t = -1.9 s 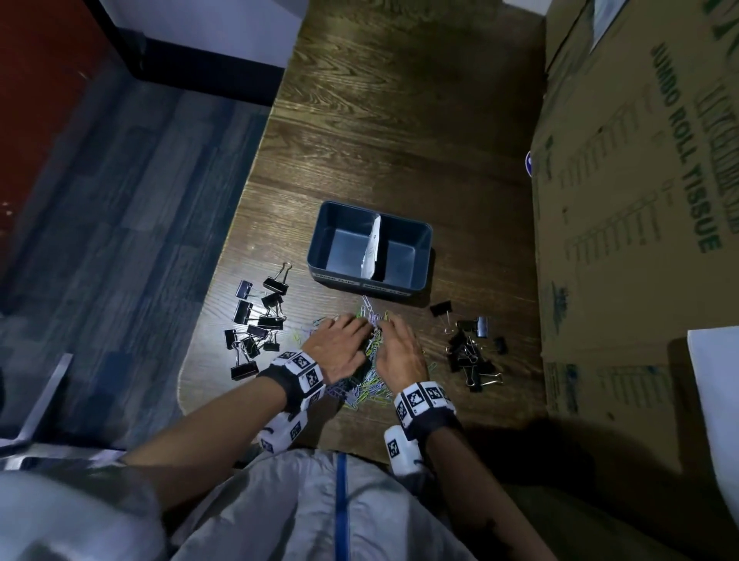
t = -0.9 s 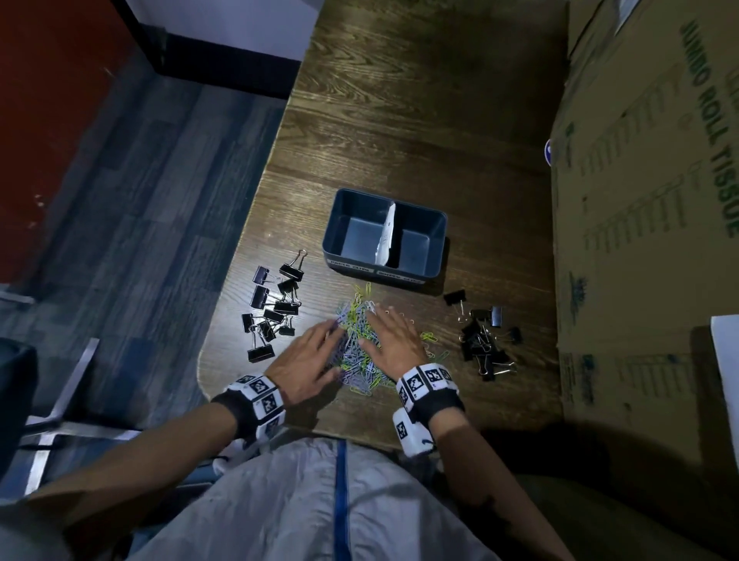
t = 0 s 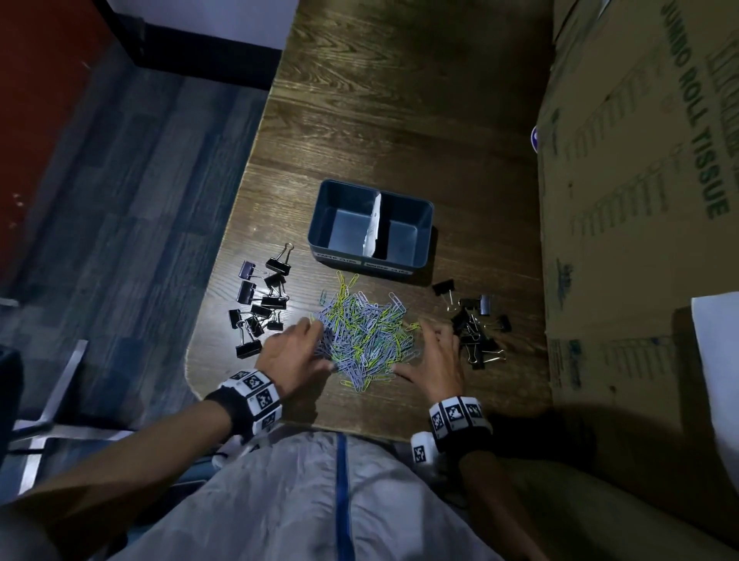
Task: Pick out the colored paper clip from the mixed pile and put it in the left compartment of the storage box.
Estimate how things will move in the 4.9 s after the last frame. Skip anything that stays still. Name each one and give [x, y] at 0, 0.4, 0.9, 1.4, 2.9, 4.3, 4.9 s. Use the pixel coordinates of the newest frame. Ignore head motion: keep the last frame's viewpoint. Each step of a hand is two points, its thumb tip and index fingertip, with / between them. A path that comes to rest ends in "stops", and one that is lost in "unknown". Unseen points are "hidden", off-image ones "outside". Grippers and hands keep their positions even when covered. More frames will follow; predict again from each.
left hand: [335, 367]/[322, 336] [343, 372]/[349, 306] [327, 351]/[346, 330] [335, 287]/[346, 285] [345, 337]/[357, 316] [304, 286]/[316, 275] [327, 371]/[334, 306]
right hand: [391, 368]/[418, 318] [371, 371]/[389, 308] [400, 340]/[393, 327] [399, 331]/[393, 333] [377, 359]/[377, 319] [366, 211]/[357, 210] [385, 355]/[392, 299]

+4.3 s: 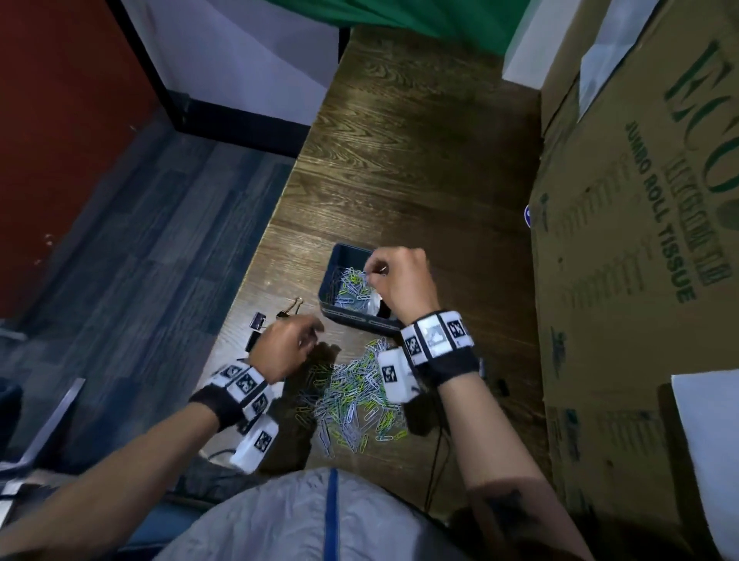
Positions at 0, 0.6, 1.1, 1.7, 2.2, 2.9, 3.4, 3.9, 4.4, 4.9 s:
left hand: [312, 340]/[323, 330] [326, 427]/[337, 360] [334, 388]/[345, 371] [351, 309]/[353, 308] [345, 292]/[353, 285] [352, 380]/[356, 358] [357, 410]/[364, 359] [339, 381]/[349, 372] [353, 305]/[358, 303] [321, 354]/[330, 349]
right hand: [374, 275]/[366, 275] [384, 413]/[394, 356] [392, 404]/[383, 373] [404, 383]/[396, 381] [392, 290]/[383, 289] [400, 393]/[407, 383] [372, 409]/[374, 352] [392, 391]/[381, 375] [400, 383]/[393, 373] [381, 277]/[379, 267]

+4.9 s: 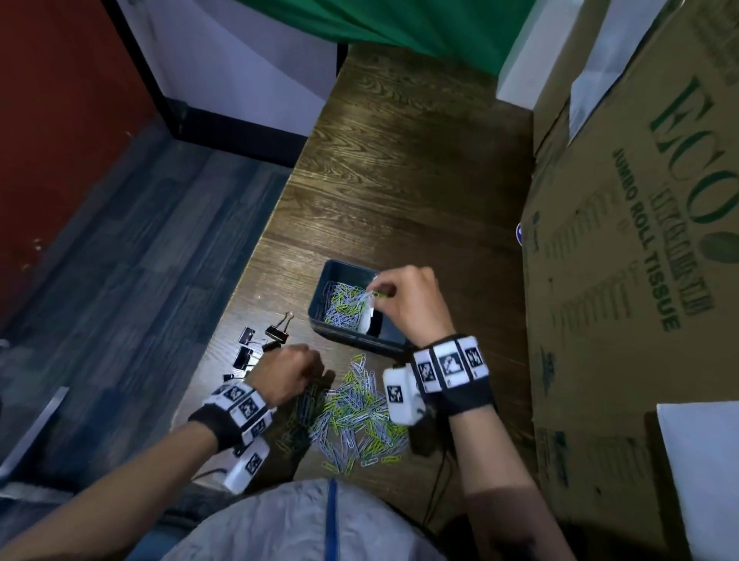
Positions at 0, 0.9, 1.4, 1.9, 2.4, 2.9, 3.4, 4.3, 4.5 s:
pile of colored paper clips: [352, 419] [357, 413] [353, 413] [352, 417] [352, 417] [343, 411] [348, 409] [354, 398] [353, 402]
left hand: [309, 373]/[318, 367] [309, 436]/[339, 396] [328, 406]/[333, 398] [354, 312]/[355, 303] [309, 362]/[323, 353] [283, 436]/[291, 413] [311, 458]/[301, 443] [318, 422]/[339, 389] [315, 414]/[324, 407]
right hand: [370, 297]/[368, 288] [374, 452]/[384, 392] [385, 417]/[371, 399] [384, 397]/[377, 397] [359, 302]/[354, 298] [363, 439]/[366, 410] [332, 456]/[359, 459] [355, 440]/[370, 402] [366, 434]/[369, 416]

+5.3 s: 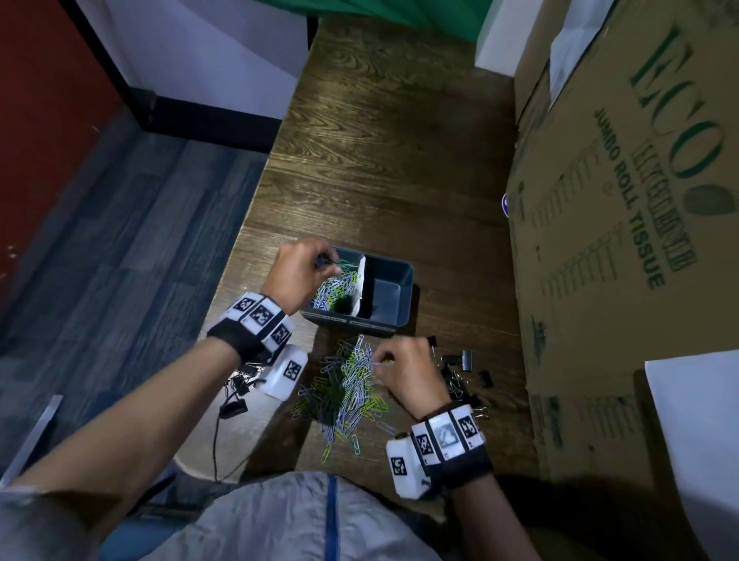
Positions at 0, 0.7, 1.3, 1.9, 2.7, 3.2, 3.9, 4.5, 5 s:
left hand: [340, 272]/[337, 262] [316, 416]/[317, 375] [321, 399]/[323, 387] [316, 352]/[315, 349] [337, 385]/[342, 356] [325, 397]/[340, 374] [328, 368]/[330, 363] [341, 276]/[341, 261] [302, 382]/[307, 364]
right hand: [374, 366]/[371, 366] [354, 336]/[344, 332] [361, 375]/[361, 369] [340, 284]/[344, 273] [373, 405]/[383, 356] [362, 404]/[355, 369] [368, 388]/[366, 393] [374, 371]/[375, 371] [344, 281]/[347, 264]

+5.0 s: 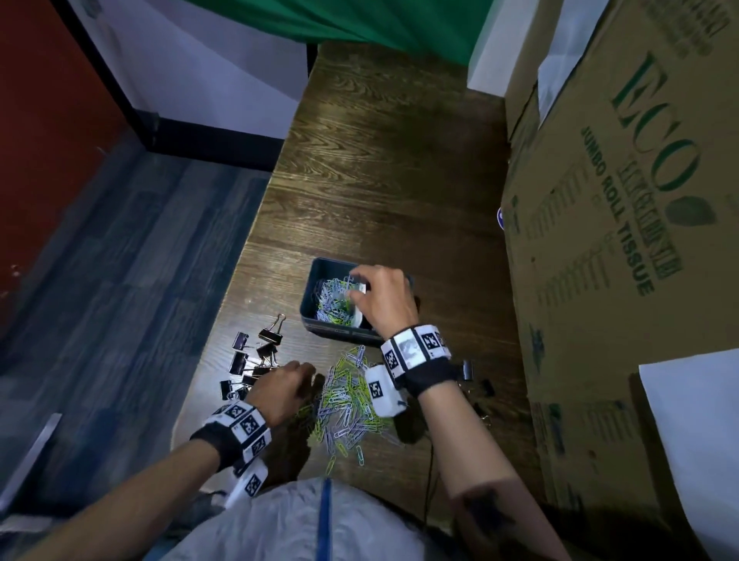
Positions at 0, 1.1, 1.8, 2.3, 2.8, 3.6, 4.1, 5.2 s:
pile of colored paper clips: [346, 405] [350, 387] [346, 390] [347, 402] [351, 406] [351, 406] [359, 411] [348, 414]
left hand: [306, 393]/[312, 375] [331, 424]/[322, 416] [337, 436]/[333, 368] [320, 404]/[332, 386] [333, 371]/[335, 371] [310, 369]/[321, 357] [356, 397]/[348, 348] [349, 370]/[353, 362]
right hand: [348, 292]/[350, 276] [364, 417]/[376, 415] [356, 416]/[360, 352] [376, 417]/[357, 398] [384, 408]/[368, 396] [344, 281]/[340, 267] [378, 437]/[382, 382] [382, 410]/[372, 403]

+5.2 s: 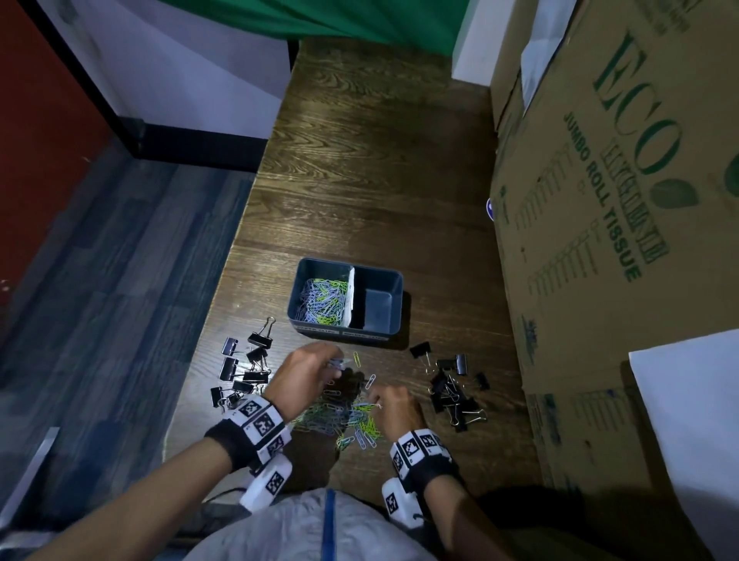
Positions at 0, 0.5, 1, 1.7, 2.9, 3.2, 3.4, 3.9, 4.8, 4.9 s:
pile of colored paper clips: [344, 416] [344, 416] [344, 416] [335, 413] [345, 397] [342, 401] [341, 401] [341, 401] [366, 408] [367, 413]
left hand: [339, 371]/[343, 363] [325, 306]/[321, 284] [291, 408]/[301, 384] [309, 421]/[311, 405] [325, 410]/[339, 387] [319, 395]/[326, 389] [323, 361]/[325, 358] [320, 313]/[321, 308] [374, 409]/[368, 364] [364, 419]/[370, 380]
right hand: [376, 409]/[365, 403] [363, 377]/[356, 374] [330, 307]/[333, 291] [360, 426]/[358, 418] [367, 415]/[352, 393] [375, 407]/[359, 394] [373, 408]/[366, 394] [344, 323]/[341, 312] [399, 441]/[408, 407] [395, 434]/[406, 397]

